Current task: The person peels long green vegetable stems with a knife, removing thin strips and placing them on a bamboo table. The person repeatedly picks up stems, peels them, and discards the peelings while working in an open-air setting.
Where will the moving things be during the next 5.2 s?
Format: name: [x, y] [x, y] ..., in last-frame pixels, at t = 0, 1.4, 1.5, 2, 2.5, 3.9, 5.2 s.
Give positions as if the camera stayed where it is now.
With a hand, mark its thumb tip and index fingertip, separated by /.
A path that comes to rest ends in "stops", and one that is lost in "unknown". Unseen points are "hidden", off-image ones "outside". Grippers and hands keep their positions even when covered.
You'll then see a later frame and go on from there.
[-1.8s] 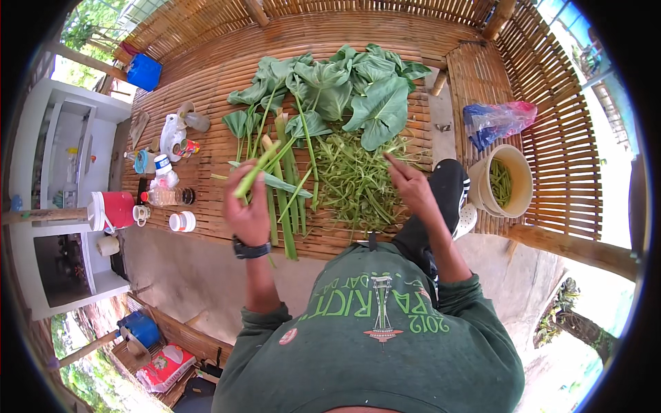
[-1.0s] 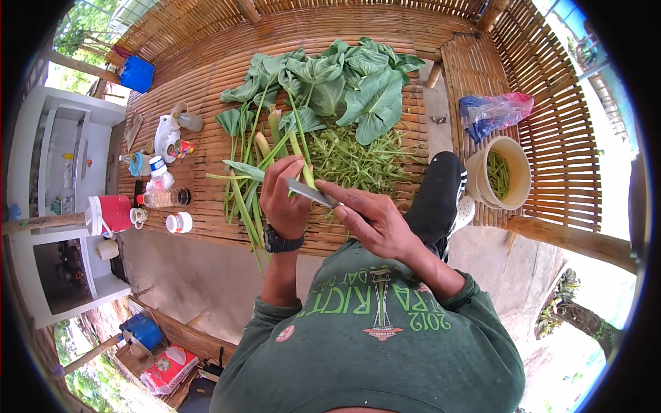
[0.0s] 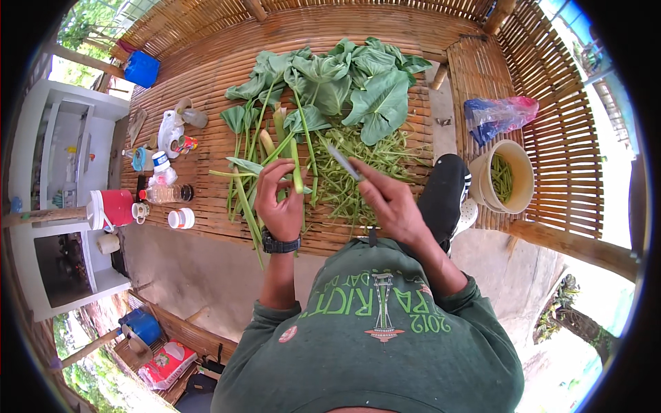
kitchen knife: [349, 167] [433, 146] [432, 146] [362, 165] [325, 202] hidden [333, 211]
thick pale green stem: [296, 165] [283, 167] [268, 166] [289, 167] [311, 173] [295, 190] [321, 165]
left hand: [302, 173]/[290, 164] [265, 176]/[255, 169] [246, 176]/[235, 169] [299, 167]/[285, 163] [319, 169]/[306, 167] [271, 164]/[282, 162] [313, 143]/[321, 141]
right hand: [362, 187]/[357, 157] [438, 144]/[431, 156] [436, 144]/[430, 156] [372, 181]/[373, 160] [340, 219]/[329, 181] [403, 167]/[400, 169] [345, 224]/[337, 193]

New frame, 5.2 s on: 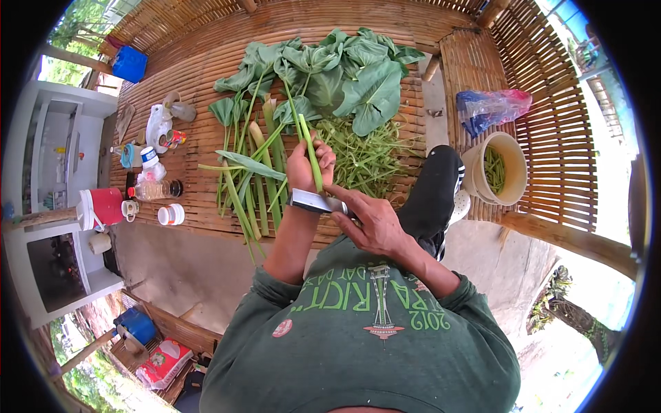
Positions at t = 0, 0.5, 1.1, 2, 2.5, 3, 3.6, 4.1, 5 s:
kitchen knife: [325, 204] [324, 201] [410, 125] [324, 197] [361, 148] [412, 124] [319, 198] [321, 193] [354, 155]
left hand: [304, 134]/[312, 133] [297, 142]/[312, 136] [300, 151]/[316, 147] [299, 145]/[311, 143] [315, 147]/[328, 145] [294, 158]/[306, 158] [307, 144]/[319, 151] [306, 145]/[321, 141] [304, 153]/[319, 146]
right hand: [338, 218]/[330, 185] [339, 215]/[329, 181] [408, 144]/[407, 128] [339, 212]/[331, 181] [373, 164]/[367, 149] [414, 137]/[411, 137] [334, 214]/[327, 178] [337, 207]/[328, 183] [367, 175]/[367, 148]

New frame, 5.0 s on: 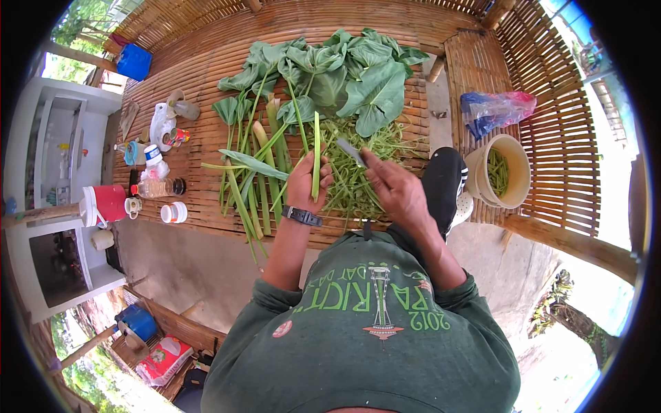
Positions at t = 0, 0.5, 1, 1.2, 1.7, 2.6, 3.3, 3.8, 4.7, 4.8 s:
kitchen knife: [356, 156] [319, 201] [419, 108] [431, 108] [361, 157] [336, 179] [429, 153] [530, 158] [362, 200] [367, 199]
thick pale green stem: [316, 158] [319, 156] [321, 164] [313, 165] [341, 160] [330, 184] [313, 178] [325, 181] [291, 186] [296, 186]
left hand: [307, 153]/[321, 147] [309, 152]/[323, 146] [314, 159]/[327, 153] [309, 164]/[315, 157] [330, 182]/[325, 170] [334, 188]/[333, 181] [306, 179]/[310, 172] [318, 182]/[320, 173] [289, 178]/[285, 172] [294, 180]/[290, 173]
right hand: [370, 176]/[369, 149] [336, 215]/[327, 187] [419, 130]/[413, 115] [430, 124]/[429, 114] [368, 167]/[368, 157] [348, 189]/[347, 176] [424, 143]/[415, 150] [523, 158]/[533, 167] [365, 210]/[367, 204] [364, 208]/[365, 200]

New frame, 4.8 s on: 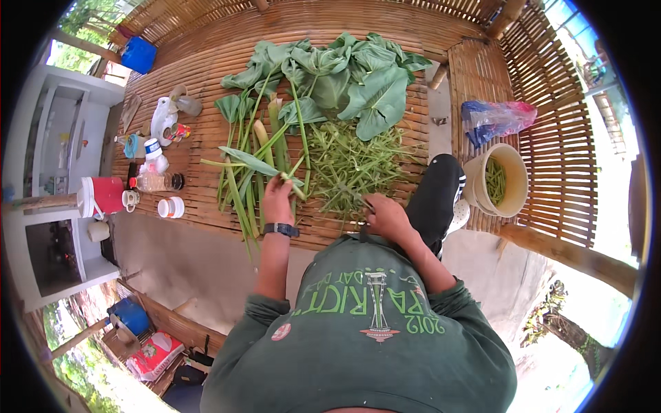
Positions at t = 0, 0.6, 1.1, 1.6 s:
kitchen knife: [364, 202] [471, 170] [458, 172] [326, 174]
thick pale green stem: [294, 187] [461, 159] hidden hidden
left hand: [292, 181]/[288, 173] [311, 168]/[304, 160] [291, 170]/[286, 166] [315, 167]/[308, 159]
right hand: [360, 211]/[362, 203] [460, 171]/[456, 172] [454, 176]/[458, 173] [337, 190]/[333, 158]

